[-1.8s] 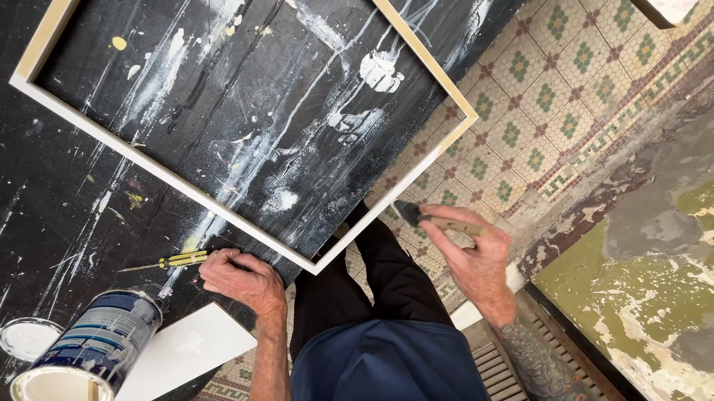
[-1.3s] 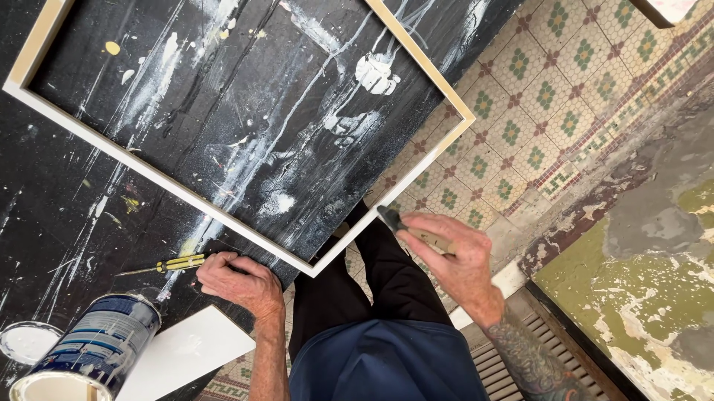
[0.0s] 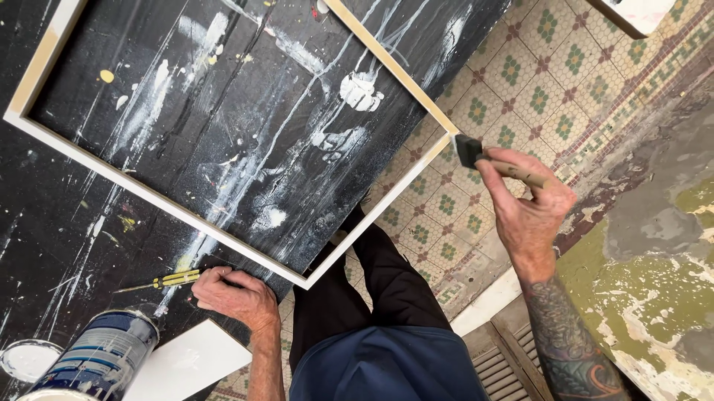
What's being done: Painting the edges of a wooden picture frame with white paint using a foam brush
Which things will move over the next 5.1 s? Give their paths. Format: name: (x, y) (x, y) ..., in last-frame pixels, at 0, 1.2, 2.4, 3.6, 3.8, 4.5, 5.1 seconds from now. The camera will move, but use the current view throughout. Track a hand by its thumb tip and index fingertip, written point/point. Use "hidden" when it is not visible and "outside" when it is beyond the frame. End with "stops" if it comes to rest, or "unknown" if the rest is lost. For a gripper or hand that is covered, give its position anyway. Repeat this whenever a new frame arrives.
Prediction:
foam brush with wooden handle: (494, 165) (430, 208) (460, 187) (462, 175) (461, 178) (473, 178) (447, 199)
right hand: (485, 162)/(493, 155) (426, 221)/(422, 207) (449, 193)/(453, 181) (451, 181)/(453, 173) (453, 184)/(452, 176) (466, 177)/(482, 202) (437, 203)/(439, 193)

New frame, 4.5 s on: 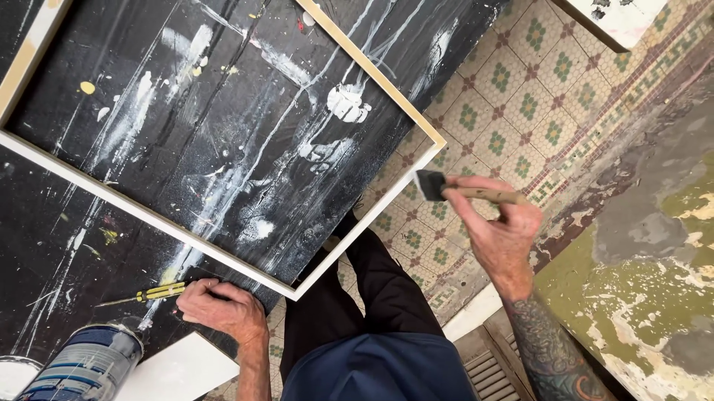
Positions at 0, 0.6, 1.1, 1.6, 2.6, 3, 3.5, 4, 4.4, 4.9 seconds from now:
foam brush with wooden handle: (462, 192) (437, 213) (440, 200) (448, 195) (485, 161) (500, 157) (496, 152) (481, 165) (501, 147) (478, 168)
right hand: (455, 190)/(471, 216) (426, 216)/(428, 206) (430, 204)/(432, 194) (439, 201)/(442, 196) (478, 164)/(486, 154) (488, 154)/(498, 146) (492, 153)/(498, 148) (469, 167)/(484, 160) (492, 147)/(502, 140) (467, 170)/(477, 164)

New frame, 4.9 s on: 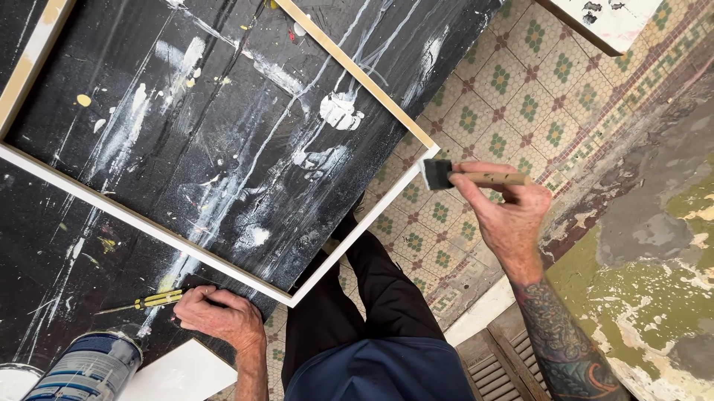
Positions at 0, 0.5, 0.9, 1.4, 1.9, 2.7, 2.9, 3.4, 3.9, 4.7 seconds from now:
foam brush with wooden handle: (469, 176) (495, 151) (422, 221) (447, 204) (483, 156) (476, 165) (475, 165) (467, 162) (488, 148) (493, 155)
right hand: (458, 179)/(468, 172) (487, 150)/(497, 142) (415, 233)/(415, 220) (436, 212)/(441, 199) (477, 158)/(485, 152) (463, 163)/(469, 164) (461, 165)/(472, 166) (453, 166)/(465, 163) (484, 148)/(492, 143) (487, 153)/(494, 148)

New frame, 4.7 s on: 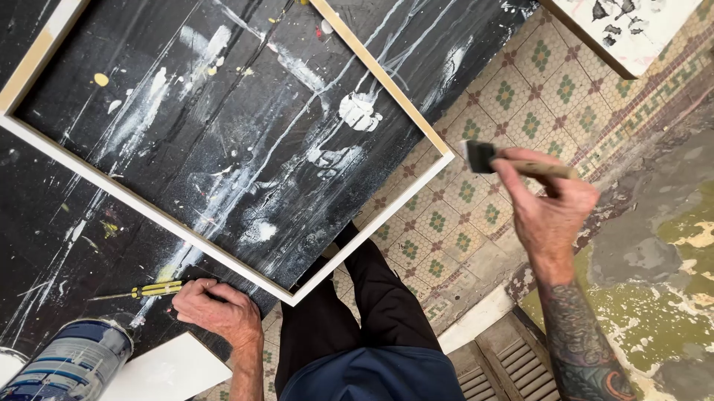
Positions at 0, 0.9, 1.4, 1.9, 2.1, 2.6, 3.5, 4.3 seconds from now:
foam brush with wooden handle: (511, 164) (339, 334) (412, 274) (405, 274) (401, 271) (370, 289) (443, 225) (388, 276)
left hand: (206, 290)/(212, 285) (206, 282)/(212, 284) (249, 352)/(249, 347) (300, 383)/(300, 371) (296, 383)/(298, 374) (300, 378)/(302, 369) (298, 376)/(298, 366) (289, 390)/(294, 382)
right hand: (506, 162)/(513, 158) (333, 340)/(325, 334) (409, 275)/(410, 269) (399, 270)/(399, 266) (394, 269)/(394, 264) (361, 289)/(357, 280) (437, 224)/(444, 217) (377, 272)/(382, 270)

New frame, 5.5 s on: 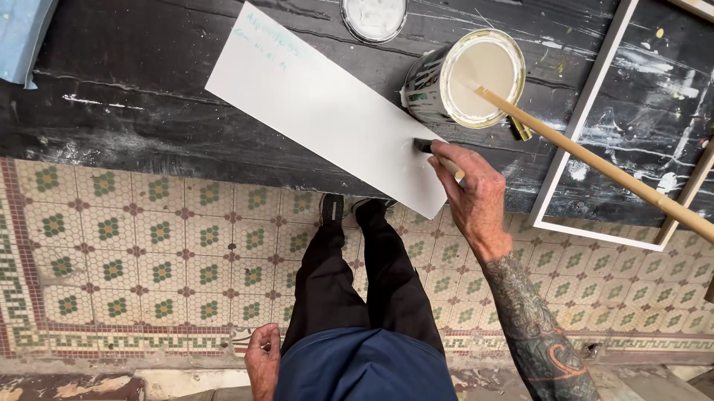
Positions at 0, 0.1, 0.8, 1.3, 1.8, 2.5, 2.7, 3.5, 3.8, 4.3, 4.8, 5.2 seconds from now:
foam brush with wooden handle: (438, 157) (433, 163) (504, 209) (713, 334) outside (710, 247) (709, 243) (708, 265) (687, 279) (691, 255) (679, 287) (690, 268)
wooden picture frame: (647, 123) (647, 123) (647, 123) (647, 123) (647, 123) (555, 155) (525, 164) (489, 160) stops
left hand: (276, 331)/(276, 327) (277, 331)/(279, 328) (302, 306)/(307, 302) (514, 304)/(518, 283) (561, 250)/(581, 238) (545, 249)/(575, 236) (547, 248)/(572, 237) (504, 295)/(509, 296) (494, 301)/(496, 300) (491, 306)/(493, 304) stops
right hand: (431, 160)/(434, 146) (427, 168)/(427, 153) (513, 208)/(509, 200) outside outside (701, 248)/(705, 238) (694, 245)/(699, 234) (694, 267)/(702, 261) (678, 284)/(684, 274) (681, 257)/(688, 251) (674, 289)/(677, 283) (680, 274)/(689, 266)

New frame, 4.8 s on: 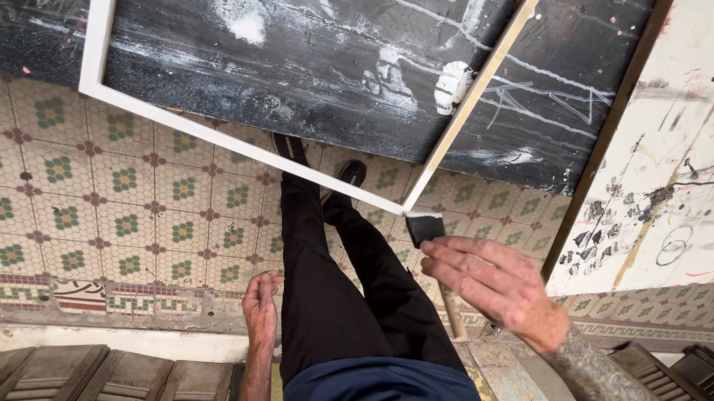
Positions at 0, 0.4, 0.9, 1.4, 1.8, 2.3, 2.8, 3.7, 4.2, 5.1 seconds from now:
foam brush with wooden handle: (438, 267) (464, 237) (442, 252) (491, 203) (493, 177) (527, 145) (585, 66) (534, 172) (510, 187) (575, 119)
left hand: (265, 277)/(278, 276) (264, 278)/(276, 277) (263, 278)/(275, 276) (263, 277)/(276, 275) (263, 274)/(275, 274) (263, 270)/(276, 270) (264, 269)/(276, 267) (261, 256)/(265, 264) (273, 262)/(274, 271) (257, 283)/(265, 284)
right hand: (438, 271)/(430, 260) (452, 245)/(459, 232) (433, 267)/(433, 248) (468, 214)/(477, 196) (478, 190)/(479, 179) (509, 149)/(511, 153) (576, 59)/(577, 55) (539, 188)/(534, 170) (507, 205)/(515, 186) (571, 119)/(562, 115)

